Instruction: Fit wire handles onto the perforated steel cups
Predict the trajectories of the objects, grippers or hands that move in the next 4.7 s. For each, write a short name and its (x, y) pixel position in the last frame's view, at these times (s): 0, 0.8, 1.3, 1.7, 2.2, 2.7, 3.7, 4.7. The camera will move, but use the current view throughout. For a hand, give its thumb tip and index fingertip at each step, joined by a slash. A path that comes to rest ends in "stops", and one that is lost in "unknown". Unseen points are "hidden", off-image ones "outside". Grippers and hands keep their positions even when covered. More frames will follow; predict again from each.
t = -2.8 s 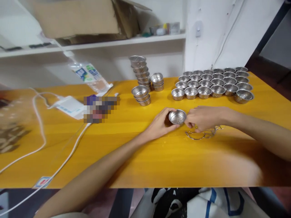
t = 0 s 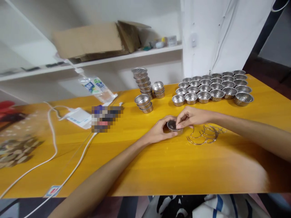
perforated steel cup: (174, 126) (174, 125) (172, 127) (174, 126) (175, 126) (172, 127) (214, 102) hidden
left hand: (179, 134)/(179, 123) (178, 135)/(177, 123) (178, 136)/(178, 123) (178, 136)/(177, 123) (177, 134)/(177, 122) (179, 135)/(177, 122) (178, 128)/(180, 112) (177, 128)/(182, 116)
right hand: (177, 131)/(178, 131) (178, 130)/(177, 131) (177, 131)/(177, 131) (176, 131)/(176, 132) (175, 130)/(175, 130) (175, 131)/(177, 132) (211, 96)/(209, 95) unknown

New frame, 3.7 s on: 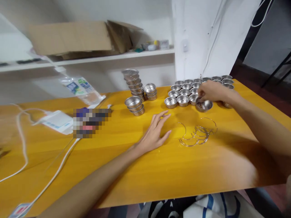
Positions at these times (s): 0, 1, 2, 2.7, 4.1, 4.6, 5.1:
perforated steel cup: (204, 105) hidden (220, 104) stops
perforated steel cup: (134, 102) (134, 102) hidden (169, 125) (170, 128) (170, 128) (165, 132)
curved wire handle: hidden hidden (176, 126) (175, 106) (169, 118) (168, 117) (162, 125)

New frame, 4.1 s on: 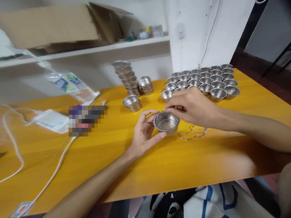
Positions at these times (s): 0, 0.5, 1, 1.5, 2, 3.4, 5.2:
perforated steel cup: (166, 122) (167, 122) (160, 127) (160, 131) (160, 133) (201, 99) (205, 97)
curved wire handle: (165, 111) (164, 111) (157, 119) (159, 123) (158, 127) hidden hidden
left hand: (167, 134)/(158, 114) (167, 134)/(157, 114) (162, 131)/(163, 121) (163, 139)/(168, 124) (163, 139)/(168, 123) (166, 123)/(163, 114) (137, 104)/(129, 104)
right hand: (168, 107)/(172, 115) (168, 106)/(169, 114) (157, 123)/(157, 121) (154, 128)/(165, 124) (154, 133)/(165, 129) (203, 90)/(198, 92) unknown

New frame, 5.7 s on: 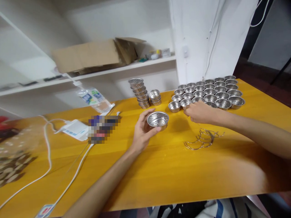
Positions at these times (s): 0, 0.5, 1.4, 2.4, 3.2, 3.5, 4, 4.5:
perforated steel cup: (158, 121) (169, 132) (177, 139) (165, 136) (167, 133) (179, 124) (196, 110) (196, 111)
curved wire handle: (184, 111) (172, 122) (173, 131) (166, 132) (172, 130) (178, 116) hidden hidden
left hand: (162, 128)/(154, 110) (169, 144)/(167, 122) (179, 148)/(175, 136) (175, 145)/(170, 130) (177, 141)/(166, 122) (178, 140)/(170, 119) (171, 131)/(170, 123) (168, 129)/(169, 122)
right hand: (193, 114)/(189, 116) (174, 121)/(174, 125) (174, 127)/(175, 130) (164, 139)/(173, 135) (171, 132)/(170, 122) (179, 118)/(178, 117) (197, 102)/(193, 103) (193, 103)/(191, 100)

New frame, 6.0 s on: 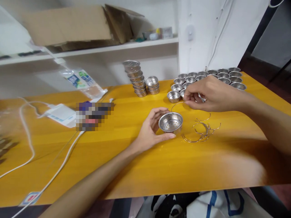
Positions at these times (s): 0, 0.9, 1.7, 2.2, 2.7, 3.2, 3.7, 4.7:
perforated steel cup: (170, 123) (169, 123) (167, 123) (167, 125) (168, 125) (168, 124) (165, 124) (162, 128)
curved wire handle: (181, 102) (176, 107) (171, 118) (173, 123) (172, 123) (172, 120) (170, 113) (164, 120)
left hand: (175, 136)/(166, 112) (177, 133)/(164, 111) (174, 136)/(164, 112) (173, 137)/(166, 117) (172, 136)/(166, 118) (172, 136)/(166, 118) (170, 138)/(164, 116) (161, 129)/(168, 113)
right hand: (188, 102)/(191, 105) (184, 107)/(187, 110) (178, 119)/(184, 120) (178, 123)/(180, 125) (177, 121)/(181, 123) (177, 119)/(180, 121) (172, 118)/(178, 117) (166, 124)/(168, 125)

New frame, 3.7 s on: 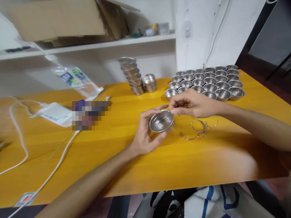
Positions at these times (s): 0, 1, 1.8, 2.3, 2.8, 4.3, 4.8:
perforated steel cup: (161, 122) (159, 125) (158, 132) (154, 129) (158, 118) stops
curved wire handle: (167, 111) (162, 118) (160, 125) (161, 119) (163, 111) (163, 118) (165, 118)
left hand: (168, 136)/(161, 113) (158, 127)/(166, 110) (156, 133)/(171, 124) (156, 138)/(165, 116) (154, 117)/(163, 121) (155, 117)/(161, 107) (154, 115)/(164, 108)
right hand: (169, 116)/(176, 115) (163, 122)/(166, 123) (159, 132)/(165, 133) (163, 117)/(166, 125) (162, 111)/(168, 119) (168, 123)/(164, 127) (168, 122)/(166, 127)

